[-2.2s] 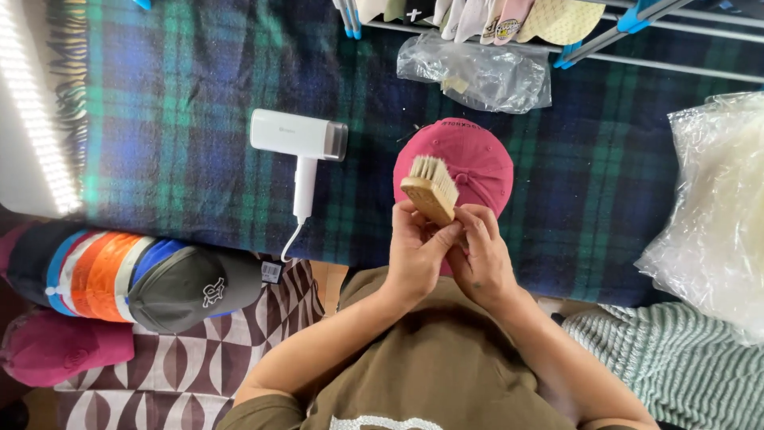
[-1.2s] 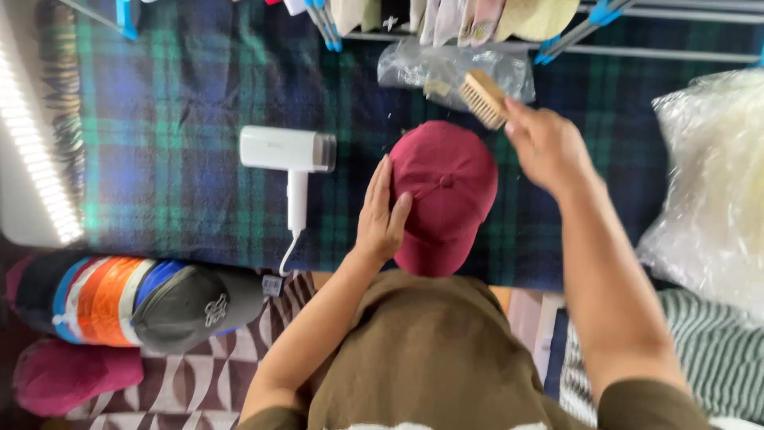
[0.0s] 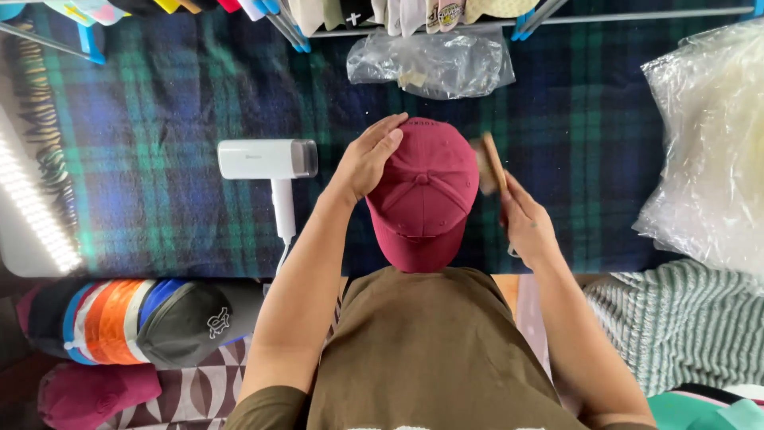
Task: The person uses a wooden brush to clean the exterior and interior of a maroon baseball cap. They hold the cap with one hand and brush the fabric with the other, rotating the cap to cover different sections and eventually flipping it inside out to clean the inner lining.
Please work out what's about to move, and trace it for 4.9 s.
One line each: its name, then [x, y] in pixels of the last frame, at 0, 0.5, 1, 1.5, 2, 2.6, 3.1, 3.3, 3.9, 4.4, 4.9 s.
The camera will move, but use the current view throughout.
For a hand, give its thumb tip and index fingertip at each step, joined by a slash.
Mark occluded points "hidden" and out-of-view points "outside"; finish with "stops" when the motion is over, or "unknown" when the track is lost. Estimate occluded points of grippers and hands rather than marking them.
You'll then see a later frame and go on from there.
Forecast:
wooden brush: [493, 171] [479, 207] [497, 217] [467, 207] [439, 190] [466, 123] [483, 126] [481, 144] [463, 140] [410, 151] [398, 117]
maroon baseball cap: [421, 191] [419, 198] [420, 199] [417, 201] [419, 202] [420, 189] [423, 183] [423, 184] [421, 188] [387, 179] [415, 194]
left hand: [398, 133]/[406, 116] [397, 136]/[409, 126] [395, 139]/[405, 127] [398, 140]/[408, 129] [403, 121]/[408, 120] [397, 118]/[416, 116] [396, 117]/[416, 116] [393, 116]/[414, 116] [394, 121]/[416, 117] [443, 190]/[423, 147] [383, 137]/[387, 99]
right hand: [506, 190]/[503, 175] [483, 246]/[495, 219] [499, 245]/[506, 227] [483, 246]/[487, 220] [471, 223]/[466, 200] [496, 141]/[489, 123] [509, 148]/[499, 135] [506, 164]/[497, 152] [491, 164]/[487, 149] [432, 203]/[439, 173] [470, 159]/[468, 150]

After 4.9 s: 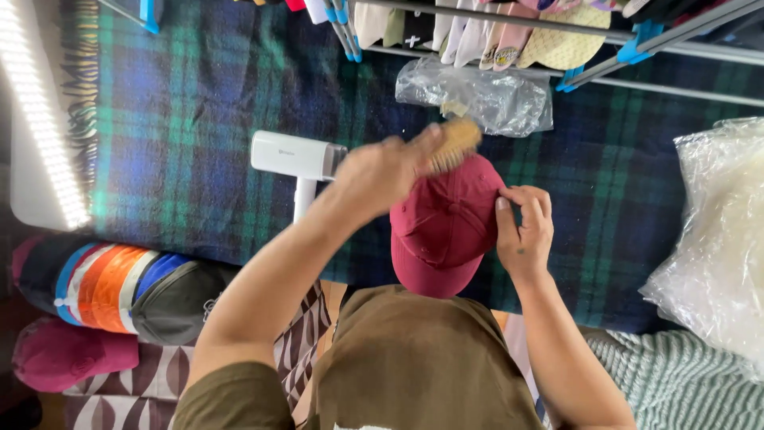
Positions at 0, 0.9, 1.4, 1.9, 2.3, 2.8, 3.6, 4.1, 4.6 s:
wooden brush: [446, 147] [459, 155] [378, 183] [393, 206] [385, 193] [375, 220] [360, 233] [441, 255] [436, 259]
maroon baseball cap: [445, 222] [444, 223] [434, 223] [431, 235] [435, 235] [437, 236] [435, 245] [435, 245] [450, 220]
left hand: [428, 163]/[440, 128] [440, 168]/[455, 140] [372, 209]/[361, 179] [391, 235]/[375, 202] [382, 217]/[372, 192] [373, 243]/[360, 216] [367, 262]/[342, 235] [427, 296]/[419, 266] [400, 255]/[405, 242]
right hand: [504, 199]/[504, 190] [510, 182]/[505, 168] [469, 169]/[463, 149] [451, 163]/[444, 136] [437, 152]/[437, 149] [438, 148]/[446, 153] [485, 140]/[489, 161] [452, 283]/[463, 247] [451, 290]/[460, 264]

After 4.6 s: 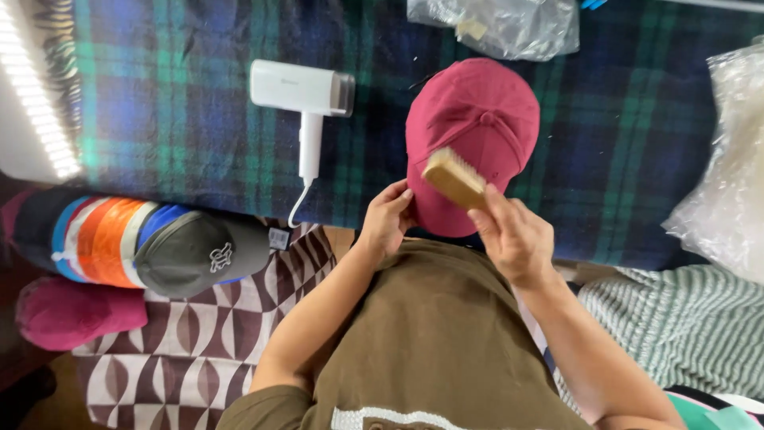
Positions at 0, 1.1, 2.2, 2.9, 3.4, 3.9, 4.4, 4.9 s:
wooden brush: [457, 182] [426, 242] [560, 200] [413, 223] [532, 209] [463, 227] [536, 134] [582, 98]
left hand: [412, 193]/[417, 180] [407, 189]/[413, 190] [404, 186]/[411, 188] [365, 172]/[418, 177] [406, 186]/[413, 187] stops
right hand: [473, 215]/[484, 185] [439, 258]/[459, 247] [562, 220]/[575, 227] [442, 239]/[432, 214] [535, 230]/[552, 229] [472, 243]/[494, 228] [538, 165]/[560, 178] [587, 131]/[602, 145]

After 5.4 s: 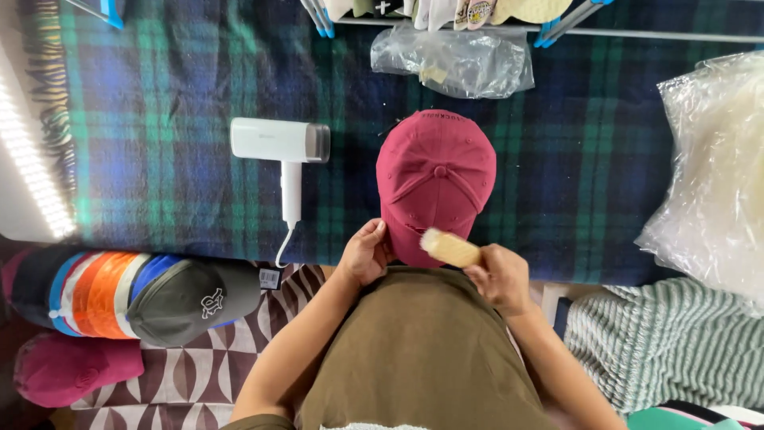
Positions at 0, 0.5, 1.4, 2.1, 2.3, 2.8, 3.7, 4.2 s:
wooden brush: [452, 248] [453, 179] [458, 154] [507, 140] [476, 111] [506, 179] [486, 142] [511, 189]
left hand: [383, 224]/[389, 225] [416, 114]/[431, 105] [415, 105]/[433, 110] stops
right hand: [463, 269]/[480, 258] [474, 209]/[487, 183] [482, 174]/[492, 171] [513, 163]/[516, 168] [506, 130]/[513, 138] [514, 199]/[501, 218] [506, 168]/[510, 173] [521, 210]/[510, 224]

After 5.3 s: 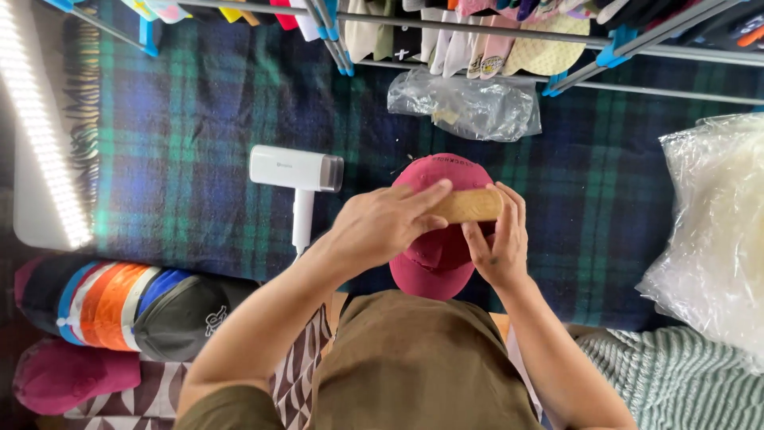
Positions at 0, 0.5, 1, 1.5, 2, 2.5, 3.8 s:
wooden brush: [461, 207] [482, 189] [451, 167] [403, 173] [378, 211] [369, 202] [435, 170]
left hand: [441, 220]/[450, 181] [473, 195]/[473, 173] [431, 179]/[431, 152] [384, 191]/[384, 171] [368, 227]/[362, 207] [358, 220]/[351, 200] [408, 194]/[408, 162]
right hand: [470, 216]/[491, 190] [488, 220]/[493, 211] [483, 184]/[482, 175] [469, 167]/[464, 158] [460, 164]/[460, 155] [473, 162]/[474, 144] [490, 172]/[478, 164]

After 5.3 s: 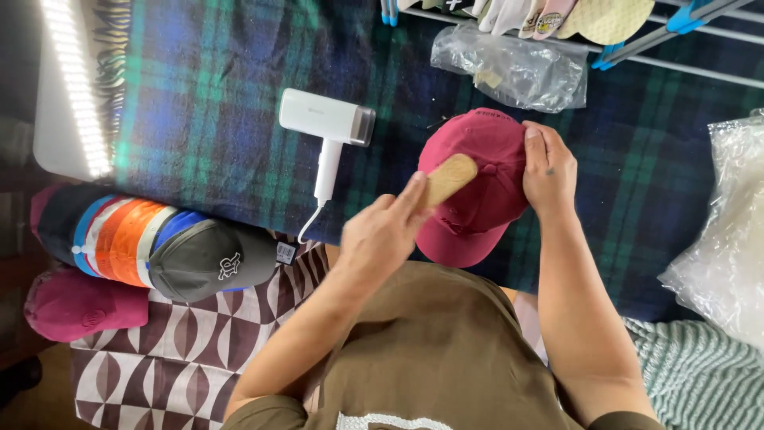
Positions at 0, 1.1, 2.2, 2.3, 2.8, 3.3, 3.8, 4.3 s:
wooden brush: [444, 183] [393, 185] [467, 148] [485, 137] [446, 97] [449, 126] [437, 91] [508, 76]
maroon baseball cap: [475, 188] [470, 178] [473, 185] [471, 185] [473, 176] [470, 178] [471, 179] [456, 139]
left hand: [433, 213]/[424, 173] [384, 207]/[379, 185] [432, 178]/[438, 141] [459, 156]/[471, 121] [422, 105]/[433, 86] [421, 140]/[427, 123] [414, 105]/[416, 85] [514, 161]/[513, 110]
right hand: [533, 131]/[526, 122] [518, 131]/[525, 112] [536, 132]/[526, 122] [533, 135]/[523, 121] [541, 129]/[522, 118] [536, 131]/[519, 121] [539, 130]/[532, 124] [524, 131]/[524, 102]

